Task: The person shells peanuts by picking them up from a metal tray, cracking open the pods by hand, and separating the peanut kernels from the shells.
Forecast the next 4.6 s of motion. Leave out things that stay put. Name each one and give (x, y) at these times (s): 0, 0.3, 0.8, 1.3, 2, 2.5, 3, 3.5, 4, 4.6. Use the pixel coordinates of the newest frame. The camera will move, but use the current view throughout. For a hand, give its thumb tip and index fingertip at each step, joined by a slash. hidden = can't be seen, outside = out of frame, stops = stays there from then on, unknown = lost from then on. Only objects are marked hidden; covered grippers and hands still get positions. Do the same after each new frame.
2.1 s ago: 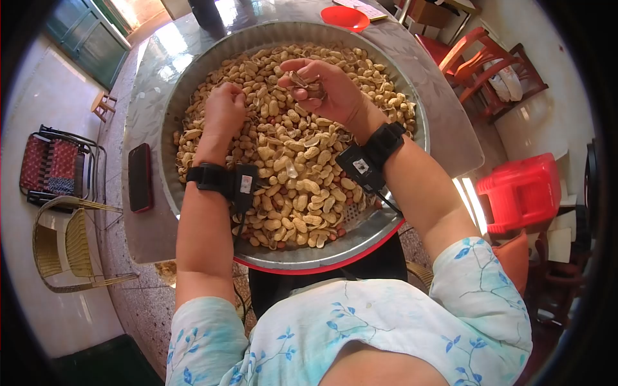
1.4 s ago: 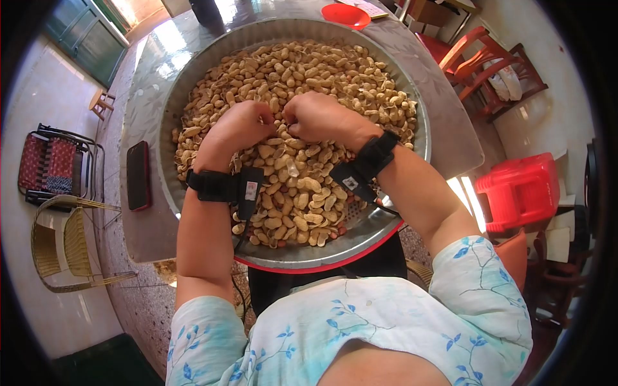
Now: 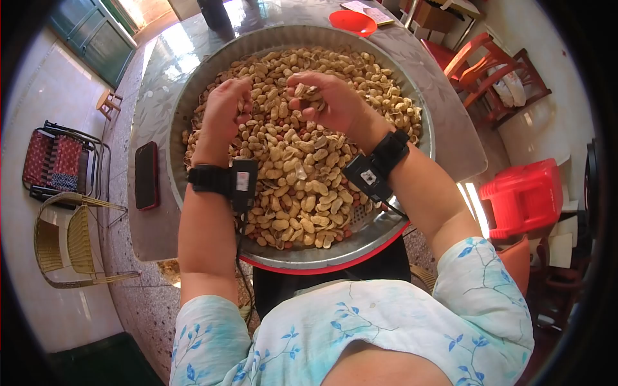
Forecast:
handful of peanut shells: (309, 96) hidden hidden hidden hidden hidden hidden hidden hidden (315, 107)
left hand: (248, 79)/(249, 80) (275, 97)/(265, 97) (199, 83)/(196, 85) (275, 99)/(261, 81) (317, 158)/(329, 149) (275, 102)/(267, 107) (237, 98)/(227, 91) (240, 101)/(236, 97) (249, 99)/(247, 92) (245, 95)/(244, 90)
right hand: (297, 76)/(293, 80) (330, 77)/(328, 77) (337, 100)/(345, 94) (342, 74)/(344, 70) (331, 66)/(330, 65) (299, 107)/(299, 99) (322, 110)/(315, 107) (328, 92)/(327, 83) (299, 119)/(295, 110) (300, 94)/(299, 95)

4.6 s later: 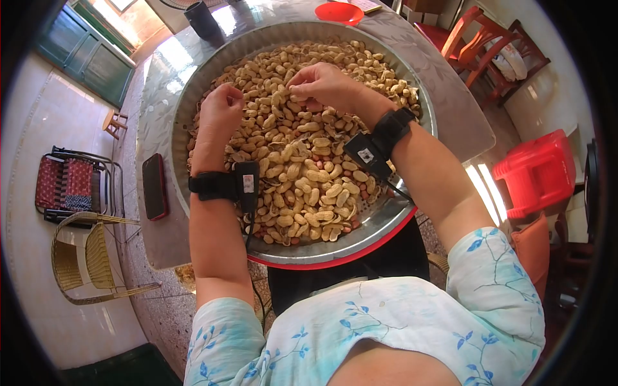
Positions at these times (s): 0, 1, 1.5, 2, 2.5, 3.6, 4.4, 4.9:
peanut pod: hidden (281, 83) (272, 78) (274, 79) (268, 80) hidden hidden hidden
left hand: (239, 98)/(237, 93) (231, 73)/(242, 77) (268, 72)/(273, 70) (276, 73)/(287, 69) (263, 70)/(276, 66) (262, 83)/(264, 90) (261, 93)/(256, 102) (252, 76)/(260, 79)
right hand: (291, 89)/(290, 91) (283, 76)/(276, 79) (278, 77)/(275, 83) (278, 73)/(279, 83) (274, 73)/(270, 81) (292, 80)/(303, 88) (286, 116)/(289, 107) (281, 74)/(284, 76)

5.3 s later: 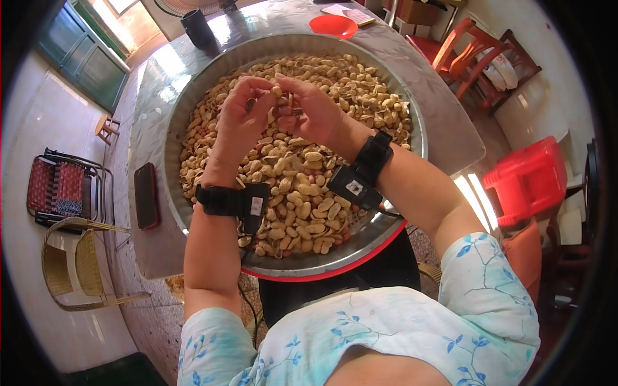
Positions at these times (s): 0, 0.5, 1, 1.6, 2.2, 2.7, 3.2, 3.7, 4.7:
peanut pod: (276, 92) (287, 92) (279, 95) (289, 95) (273, 93) (269, 92) (266, 90) hidden hidden
left hand: (270, 92)/(273, 86) (280, 95)/(281, 88) (264, 92)/(264, 85) (285, 92)/(286, 90) (275, 90)/(280, 84) (264, 90)/(275, 81) (257, 84)/(268, 72) (265, 86)/(268, 83) (268, 84)/(265, 84)
right hand: (279, 74)/(274, 86) (283, 72)/(272, 87) (280, 72)/(277, 89) (287, 65)/(277, 85) (276, 82)/(277, 94) (270, 88)/(269, 99) (275, 80)/(274, 85) (272, 85)/(273, 96) (292, 71)/(291, 77)

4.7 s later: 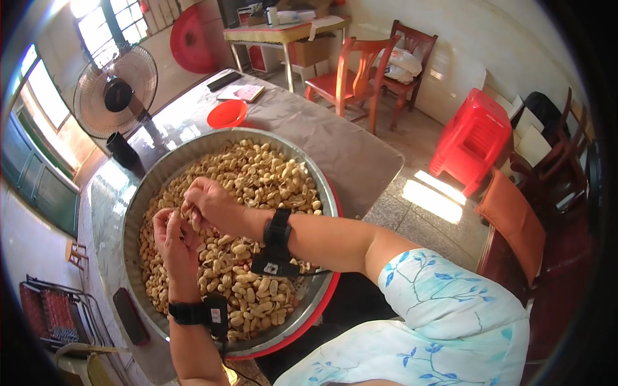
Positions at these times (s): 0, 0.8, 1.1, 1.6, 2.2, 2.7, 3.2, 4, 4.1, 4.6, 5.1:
handful of peanut shells: hidden (208, 206) (209, 202) (209, 204) (208, 208) (210, 195) (213, 181) (212, 197) (211, 198) (211, 207) (198, 234)
handful of peanut shells: hidden (147, 245) hidden hidden hidden hidden hidden (159, 234) (159, 233) (176, 233) (199, 234)
left hand: (175, 209)/(173, 209) (133, 222)/(137, 226) (172, 216)/(168, 215) (179, 219)/(175, 214) (166, 221)/(166, 220) (192, 233)/(189, 237) (221, 250)/(219, 244) (153, 218)/(156, 219) (153, 218)/(154, 217) (163, 211)/(173, 209) (175, 206)/(196, 203)
right hand: (189, 190)/(190, 195) (190, 190)/(189, 198) (194, 188)/(195, 196) (200, 245)/(200, 239) (190, 196)/(193, 204) (206, 234)/(202, 226) (196, 162)/(200, 173) (244, 202)/(248, 192) (242, 203)/(246, 195) (195, 194)/(195, 200) (174, 208)/(180, 221)

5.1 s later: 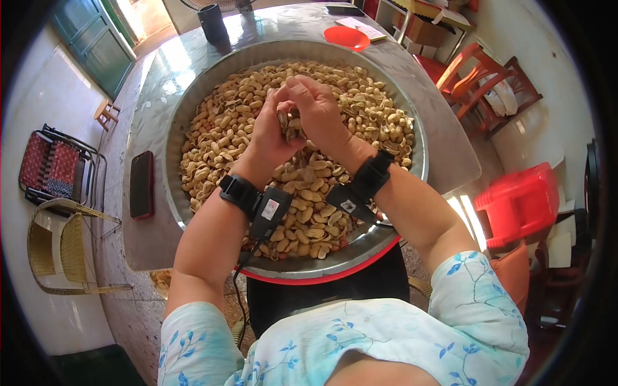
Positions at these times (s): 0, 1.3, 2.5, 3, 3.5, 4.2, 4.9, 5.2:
handful of peanut shells: (292, 124) (95, 264) hidden hidden hidden hidden hidden hidden
handful of peanut shells: (288, 125) (95, 264) hidden hidden hidden hidden hidden hidden
left hand: (277, 85)/(304, 94) (83, 254)/(89, 251) (209, 182)/(193, 149) (289, 140)/(279, 109) (296, 76)/(295, 74) (265, 93)/(261, 89) (258, 102)/(246, 107) (242, 110)/(246, 101)
right hand: (289, 81)/(282, 100) (286, 114)/(287, 113) (295, 143)/(294, 121) (318, 117)/(313, 104) (332, 91)/(332, 82) (329, 91)/(327, 84) (316, 126)/(312, 111) (331, 101)/(317, 92)

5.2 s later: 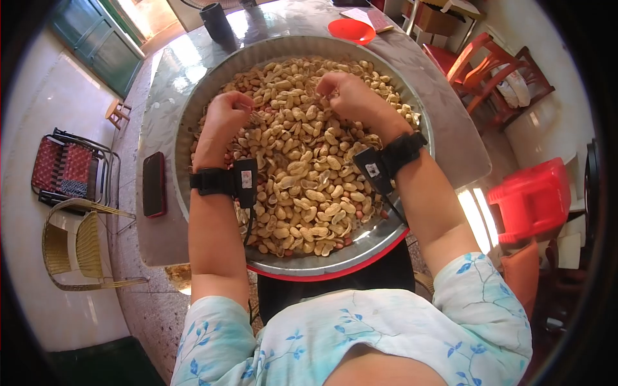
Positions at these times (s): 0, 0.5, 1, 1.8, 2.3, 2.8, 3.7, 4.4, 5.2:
left hand: (247, 110)/(250, 101) (248, 97)/(248, 94) (272, 114)/(262, 109) (258, 122)/(251, 114) (220, 78)/(231, 79) (197, 81)/(225, 70) (268, 114)/(257, 110) (231, 78)/(241, 83) (235, 75)/(240, 82)
right hand: (335, 98)/(320, 90) (336, 65)/(324, 64) (332, 68)/(329, 64) (320, 83)/(324, 85) (337, 57)/(319, 61) (328, 75)/(311, 65) (308, 96)/(310, 98) (297, 132)/(290, 126) (330, 60)/(334, 70)

